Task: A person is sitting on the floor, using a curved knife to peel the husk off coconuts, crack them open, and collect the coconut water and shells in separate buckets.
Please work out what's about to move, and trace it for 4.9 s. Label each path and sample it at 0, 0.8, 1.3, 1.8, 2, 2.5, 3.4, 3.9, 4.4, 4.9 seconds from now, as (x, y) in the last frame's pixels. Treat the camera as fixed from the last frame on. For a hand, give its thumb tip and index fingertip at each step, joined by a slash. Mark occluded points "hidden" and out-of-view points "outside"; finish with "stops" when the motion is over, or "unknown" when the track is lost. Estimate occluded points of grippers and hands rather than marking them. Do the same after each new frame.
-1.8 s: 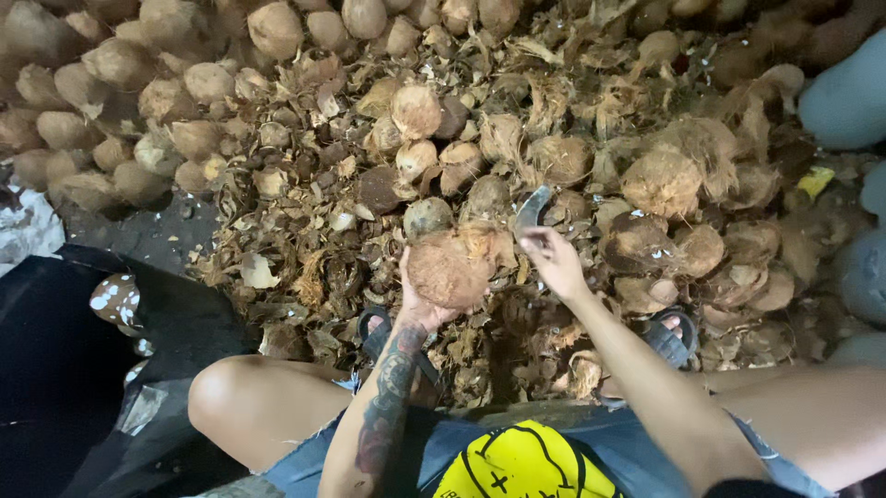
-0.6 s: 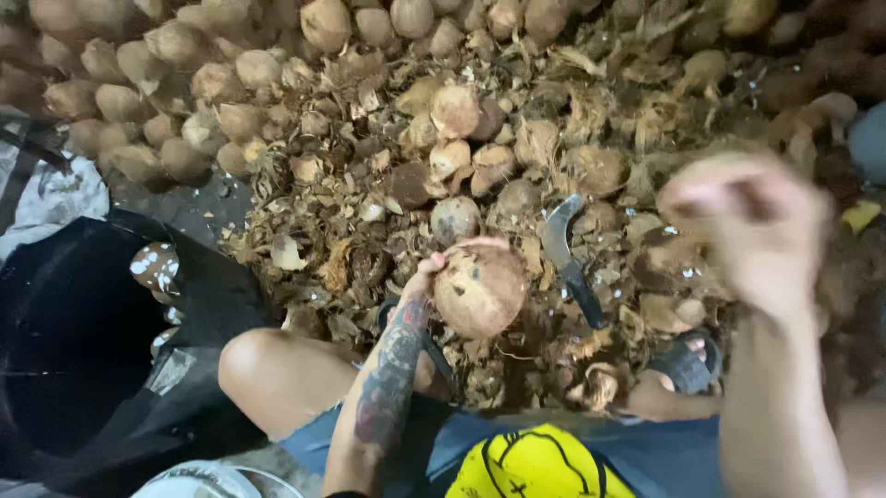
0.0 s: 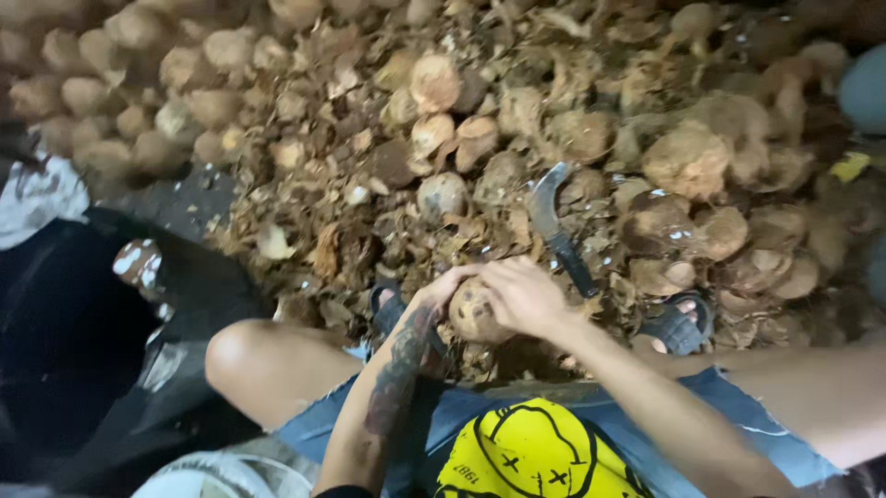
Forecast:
brown coconut: (479, 310) (471, 293) (459, 300) (459, 263) (454, 268) (460, 265) (457, 266) (459, 254) (457, 259) (456, 262)
curved knife with black handle: (556, 230) (556, 230) (556, 230) (558, 223) (552, 225) (535, 327) (566, 405) (508, 312) (519, 303) (516, 308)
left hand: (490, 257)/(499, 264) (457, 260)/(482, 265) (439, 264)/(456, 269) (437, 244)/(444, 231) (429, 247)/(447, 238) (434, 243)/(457, 238) (435, 252)/(451, 248) (431, 242)/(450, 236) (432, 245)/(456, 240) (430, 241)/(448, 238)
right hand: (482, 297)/(482, 287) (597, 145)/(620, 145) (594, 148)/(592, 165) (550, 262)/(564, 249) (546, 271)/(551, 271) (545, 358)/(536, 353) (526, 377)/(529, 384) (513, 368)/(517, 377) (523, 353)/(528, 359) (515, 348)/(516, 351)

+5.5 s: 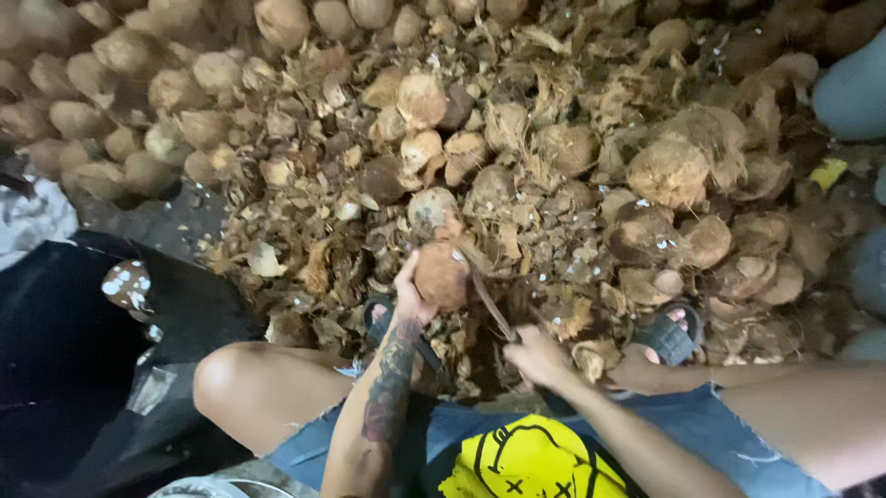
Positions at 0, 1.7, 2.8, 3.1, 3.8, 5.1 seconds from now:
curved knife with black handle: (501, 321) (526, 324) (507, 327) (582, 284) (543, 347) (513, 320)
right hand: (506, 367)/(512, 373) (514, 352)/(518, 360) (509, 367)/(512, 376) (518, 361)/(529, 377) (525, 362)/(521, 358) (522, 369)/(525, 372)

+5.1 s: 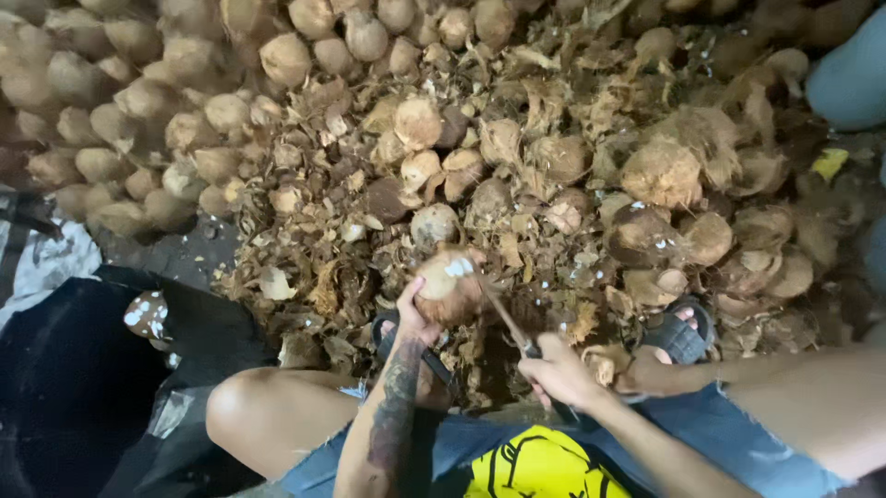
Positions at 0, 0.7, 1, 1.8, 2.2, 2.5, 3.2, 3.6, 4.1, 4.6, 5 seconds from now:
brown coconut: (450, 286) (446, 292) (443, 289) (435, 289) (441, 297) (448, 297) (424, 275) (441, 293) (445, 285) (443, 292) (450, 286)
curved knife with black handle: (516, 332) (540, 323) (500, 325) (514, 313) (503, 326) (553, 336) (494, 335) (611, 307) (507, 326) (511, 319) (572, 270)
left hand: (425, 285)/(444, 276) (426, 283)/(444, 282) (424, 279)/(443, 279) (398, 274)/(432, 275) (416, 277)/(440, 280) (415, 280)/(443, 280) (384, 272)/(419, 261) (413, 279)/(436, 277) (428, 274)/(440, 268) (412, 276)/(443, 272) (423, 278)/(445, 278)
right hand: (528, 381)/(531, 384) (523, 351)/(525, 341) (505, 370)/(513, 372) (521, 364)/(524, 368) (517, 373)/(524, 368) (529, 359)/(535, 349) (507, 380)/(496, 365) (525, 379)/(536, 389) (517, 385)/(517, 382) (532, 369)/(528, 368) (544, 354)/(550, 364)

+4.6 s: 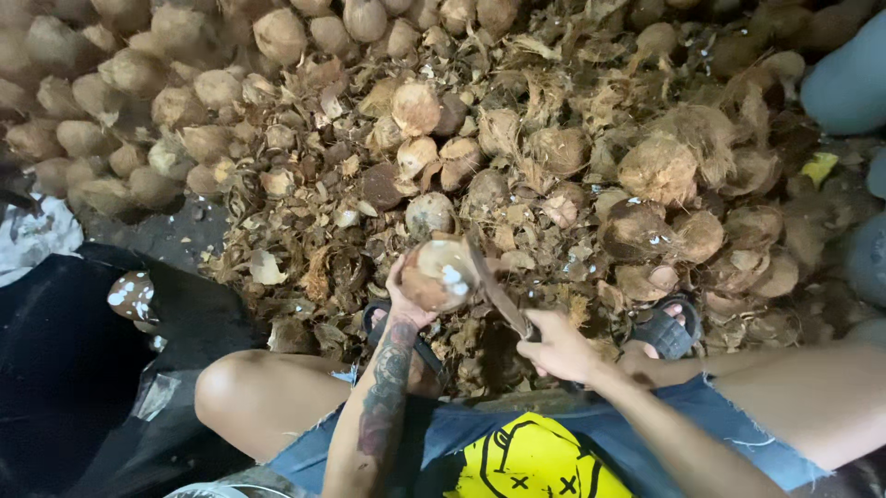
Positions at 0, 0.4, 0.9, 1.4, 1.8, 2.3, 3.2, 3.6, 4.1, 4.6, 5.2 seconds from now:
brown coconut: (439, 275) (445, 269) (453, 281) (449, 270) (443, 276) (439, 270) (421, 257) (448, 279) (432, 273) (439, 278) (441, 276)
curved knife with black handle: (507, 304) (574, 256) (508, 310) (504, 312) (510, 328) (506, 327) (526, 279) (512, 314) (489, 308) (523, 334) (501, 308)
left hand: (408, 258)/(440, 255) (419, 260)/(441, 261) (434, 265)/(446, 258) (423, 253)/(444, 256) (413, 260)/(442, 262) (407, 255)/(436, 254) (363, 250)/(415, 232) (426, 253)/(438, 246) (409, 260)/(432, 256) (417, 258)/(440, 257) (417, 255)/(439, 257)
right hand: (525, 354)/(521, 353) (541, 338)/(548, 347) (519, 352)/(522, 356) (509, 359)/(515, 365) (514, 350)/(517, 374) (502, 356)/(505, 339) (529, 331)/(533, 343) (512, 354)/(511, 356) (500, 359)/(502, 345) (511, 345)/(513, 342) (513, 351)/(519, 343)

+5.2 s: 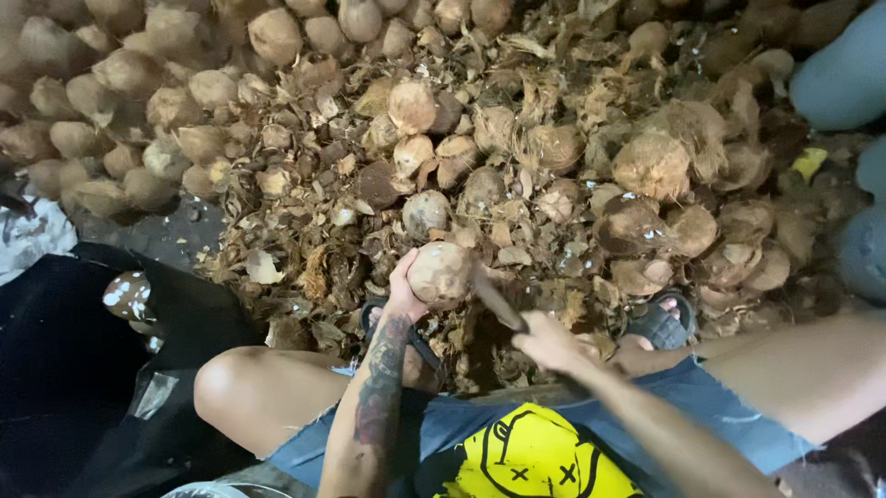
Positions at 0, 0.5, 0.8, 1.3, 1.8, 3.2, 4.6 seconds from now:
curved knife with black handle: (501, 307) (506, 320) (498, 318) (507, 297) (495, 315) (507, 281) (493, 311)
left hand: (418, 255)/(439, 257) (407, 254)/(436, 254) (396, 261)/(418, 256) (389, 263)/(415, 259) (406, 260)/(426, 256) (426, 259)/(441, 256) (414, 258)/(438, 253)
right hand: (514, 349)/(519, 342) (507, 352)/(509, 356) (508, 369)/(513, 373) (519, 350)/(523, 358) (497, 359)/(506, 371) (509, 337)/(518, 351) (514, 338)/(514, 349)

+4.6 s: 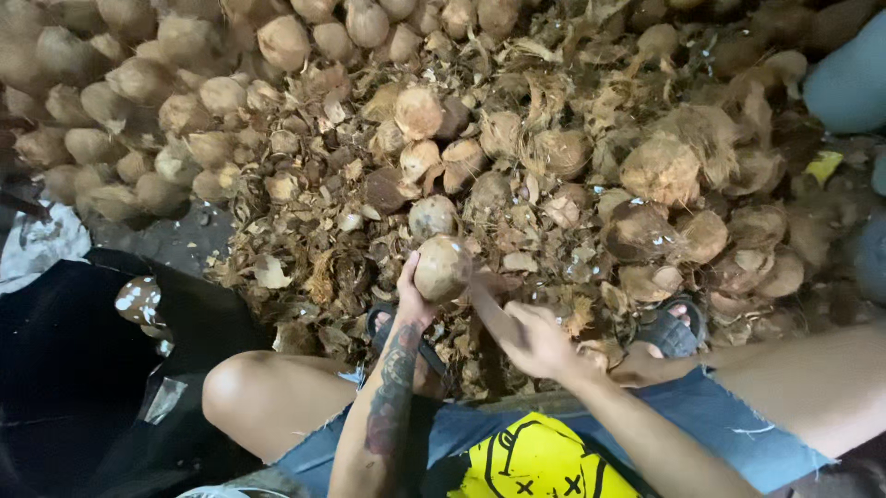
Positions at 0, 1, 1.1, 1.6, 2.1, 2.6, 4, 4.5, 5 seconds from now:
brown coconut: (442, 268) (448, 272) (448, 274) (443, 273) (441, 274) (430, 273) (430, 274) (447, 289) (441, 279)
curved knife with black handle: (496, 315) (516, 310) (512, 292) (511, 314) (521, 333) (489, 301) (511, 283) (496, 324) (574, 391)
left hand: (418, 262)/(442, 257) (423, 263)/(440, 257) (422, 263)/(441, 260) (411, 260)/(439, 257) (411, 261)/(434, 259) (406, 267)/(428, 262) (396, 262)/(429, 258) (438, 266)/(443, 259) (419, 263)/(439, 264)
right hand: (516, 343)/(516, 354) (522, 352)/(525, 359) (520, 347)/(525, 349) (516, 358)/(524, 369) (510, 361)/(511, 368) (496, 353)/(503, 332) (520, 336)/(516, 331) (508, 369)/(512, 372) (521, 365)/(516, 359)

